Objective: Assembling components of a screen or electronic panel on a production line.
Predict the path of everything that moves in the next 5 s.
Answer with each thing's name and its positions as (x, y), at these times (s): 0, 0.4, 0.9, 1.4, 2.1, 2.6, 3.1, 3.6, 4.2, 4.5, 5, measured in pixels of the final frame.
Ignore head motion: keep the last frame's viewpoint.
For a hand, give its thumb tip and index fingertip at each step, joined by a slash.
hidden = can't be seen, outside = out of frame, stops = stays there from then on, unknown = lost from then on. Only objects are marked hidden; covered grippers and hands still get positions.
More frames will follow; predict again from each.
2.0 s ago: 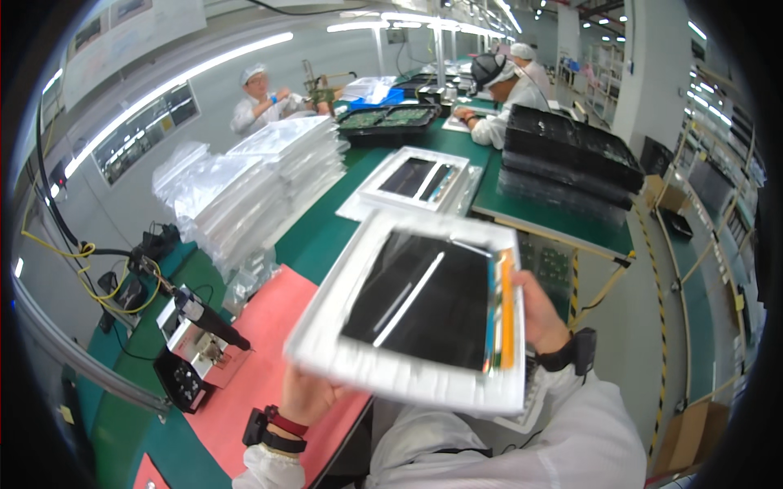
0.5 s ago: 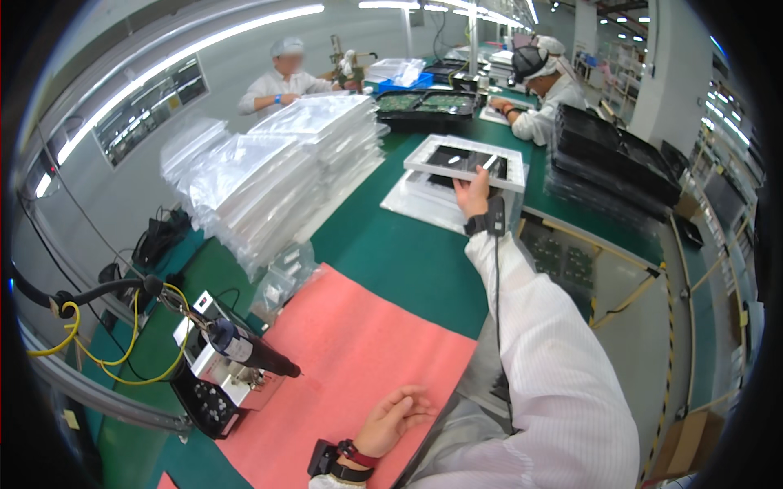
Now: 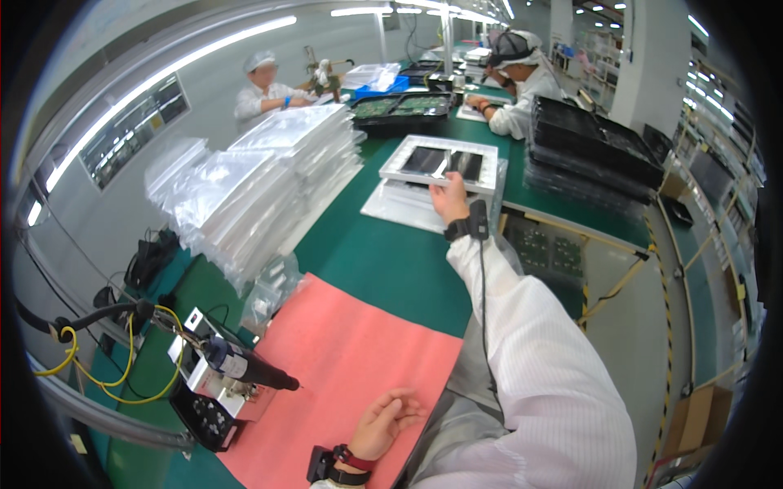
white-framed screen assembly: (442, 163) (475, 157) (446, 165) stops
left hand: (397, 403)/(413, 393) (404, 403)/(419, 392) (404, 400)/(419, 391) (426, 444)/(435, 431) (495, 438)/(493, 433) (487, 446)/(481, 437) (494, 450)/(485, 449) (499, 436)/(493, 436) (494, 418)/(489, 415) (491, 419)/(486, 416) (484, 419)/(480, 418)
right hand: (452, 171)/(446, 173) (461, 172)/(457, 171) (464, 170)/(452, 171) (468, 428)/(461, 416) (488, 410)/(491, 406) (510, 438)/(503, 433) (519, 446)/(512, 446) (511, 444)/(510, 434) (545, 410)/(542, 399) (545, 426)/(537, 411) (535, 414)/(529, 393)

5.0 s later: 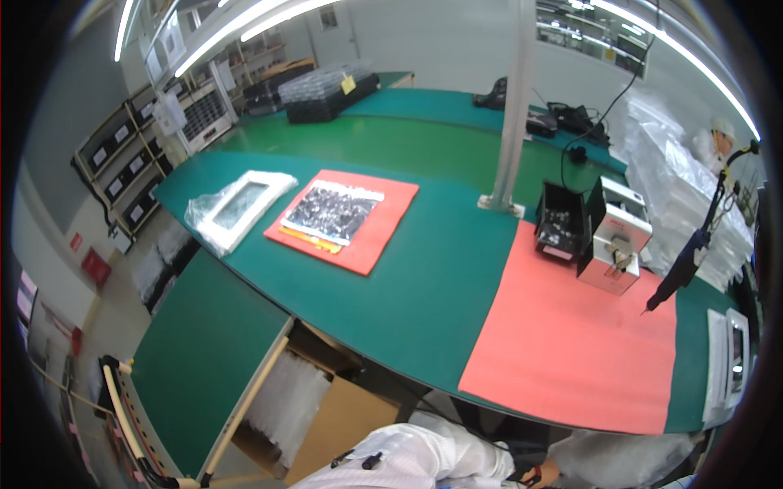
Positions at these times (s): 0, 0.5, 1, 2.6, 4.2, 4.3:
left hand: (522, 486)/(524, 482) outside/(508, 487) (535, 488)/(531, 484) outside outside outside
right hand: outside outside outside outside (476, 443)/(478, 430) (475, 446)/(478, 433)

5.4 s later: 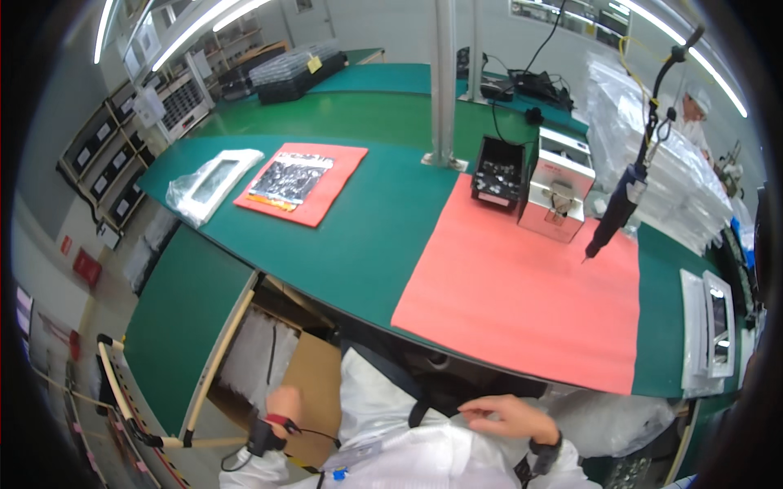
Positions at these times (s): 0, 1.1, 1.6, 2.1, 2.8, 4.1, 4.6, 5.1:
film-covered LCD panel with orange strip: (289, 180) (289, 180) (295, 174) (290, 189) (280, 187) (266, 204) (283, 213) (281, 156)
left hand: (301, 400)/(300, 404) (259, 196)/(252, 190) (298, 188)/(286, 174) (260, 183)/(251, 186) (247, 176)/(243, 178) (221, 179)/(231, 175) (239, 165)/(260, 174) (270, 202)/(280, 189)
right hand: (475, 424)/(467, 408) (546, 380)/(546, 358) (315, 224)/(315, 214) (310, 238)/(307, 220) (308, 239)/(305, 220) (343, 158)/(336, 160) (328, 186)/(317, 191) (321, 165)/(314, 166)

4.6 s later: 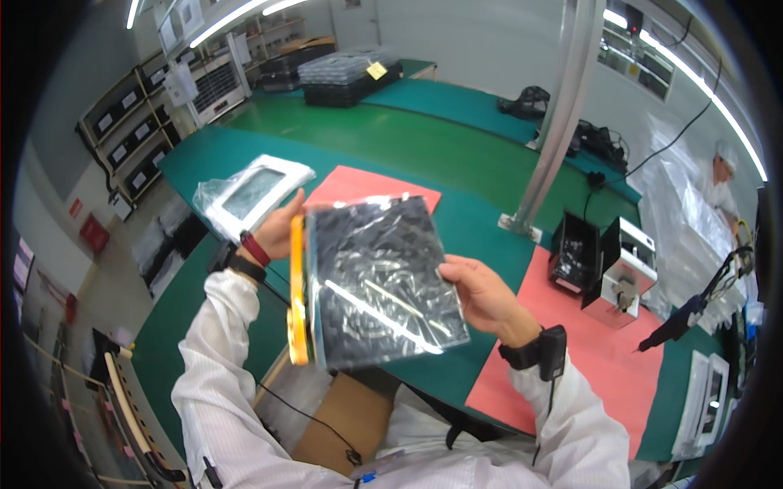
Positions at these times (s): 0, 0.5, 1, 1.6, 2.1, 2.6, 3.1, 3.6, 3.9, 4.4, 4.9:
film-covered LCD panel with orange strip: (377, 281) (381, 211) (292, 196) (331, 199) (335, 207) stops
left hand: (314, 199)/(336, 214) (359, 264)/(371, 247) (282, 225)/(283, 219) (315, 222)/(319, 214) (308, 218)/(305, 239) (362, 267)/(367, 254) (361, 272)/(365, 259) (494, 398)/(502, 390) (518, 394)/(518, 389) (514, 396)/(514, 392) (516, 409)/(520, 400)
right hand: (438, 265)/(424, 268) (426, 232)/(417, 230) (382, 284)/(380, 262) unknown

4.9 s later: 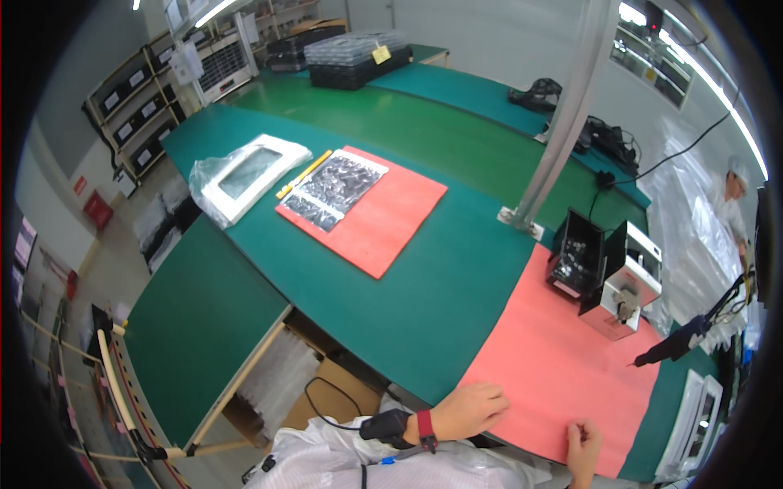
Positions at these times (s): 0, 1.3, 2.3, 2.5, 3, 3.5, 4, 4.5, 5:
white bezel frame with clear window: hidden hidden hidden hidden hidden hidden (279, 380) (233, 425) (87, 347)
clear plastic bag: hidden hidden hidden hidden hidden hidden (276, 379) (233, 421) (88, 325)
left hand: (500, 416)/(505, 406) (505, 409)/(507, 403) (226, 360)/(220, 354) (237, 346)/(229, 338) (236, 341)/(229, 332) (228, 339)/(220, 329) (259, 420)/(254, 409) outside/(204, 478) (151, 454)/(130, 436)
right hand: (573, 427)/(571, 432) (577, 424)/(575, 429) (595, 420)/(591, 426) (605, 420)/(603, 422) (623, 421)/(628, 412) (625, 420)/(630, 409) (603, 414)/(602, 414) (573, 422)/(574, 422) (568, 426)/(570, 422)

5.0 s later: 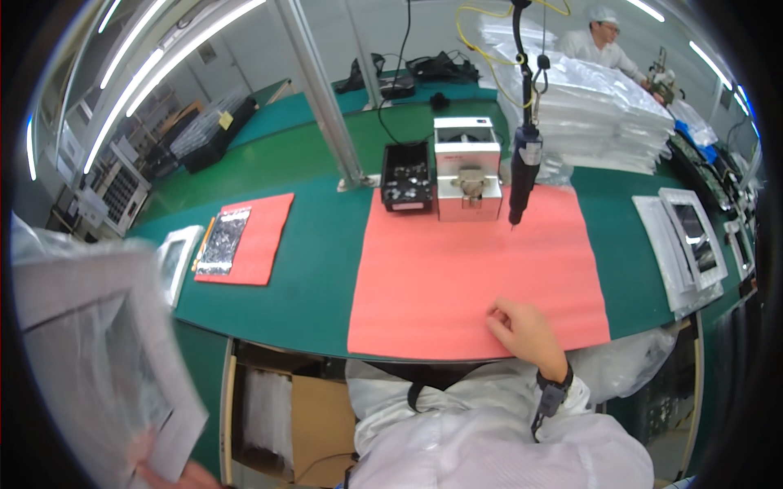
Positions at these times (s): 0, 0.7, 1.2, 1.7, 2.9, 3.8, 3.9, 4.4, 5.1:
white bezel frame with clear window: (95, 373) (356, 262) (356, 259) (406, 292) (496, 266) (465, 292) (447, 292) (441, 292) (483, 293)
clear plastic bag: (95, 367) (352, 260) (350, 256) (237, 291) (460, 290) (651, 352) (674, 361) (650, 361) (644, 384)
left hand: (154, 453)/(138, 444) (337, 330)/(352, 320) (315, 334)/(334, 308) (196, 343)/(186, 339) unknown
right hand: (495, 320)/(497, 316) (437, 310)/(439, 274) (456, 288)/(440, 269) (512, 293)/(475, 296) (471, 332)/(472, 293) (656, 365)/(662, 353) (668, 368)/(672, 360) (624, 351)/(631, 345) (654, 380)/(664, 370)

